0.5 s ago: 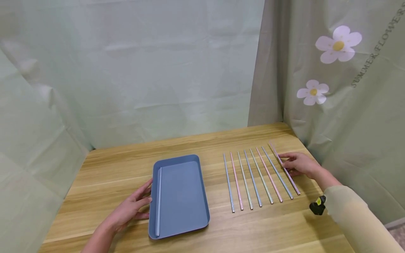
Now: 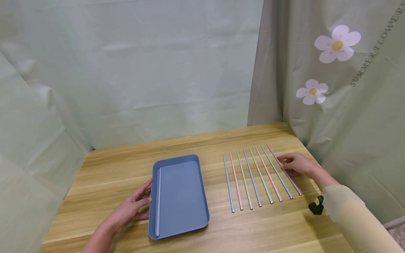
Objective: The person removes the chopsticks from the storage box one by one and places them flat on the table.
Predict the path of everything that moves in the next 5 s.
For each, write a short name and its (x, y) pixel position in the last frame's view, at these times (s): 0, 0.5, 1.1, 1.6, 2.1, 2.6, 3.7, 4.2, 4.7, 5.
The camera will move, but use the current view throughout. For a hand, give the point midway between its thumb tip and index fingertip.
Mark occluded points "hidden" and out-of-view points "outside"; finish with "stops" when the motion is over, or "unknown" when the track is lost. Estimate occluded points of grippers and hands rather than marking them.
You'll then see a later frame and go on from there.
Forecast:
light blue chopstick: (158, 200) (158, 200) (158, 200) (158, 200) (158, 200) (157, 200) (178, 185) (198, 174) (228, 168) (246, 167)
right hand: (273, 163) (269, 153) (212, 161) (172, 182) (156, 191) (151, 194) (169, 177) (190, 165) (220, 161) (239, 160)

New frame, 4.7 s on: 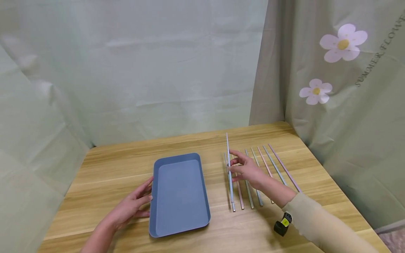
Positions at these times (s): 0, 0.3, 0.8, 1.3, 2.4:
light blue chopstick: (230, 167) (248, 167) (266, 161) (284, 158) (291, 166)
right hand: (222, 160) (240, 159) (258, 154) (277, 152) (281, 161)

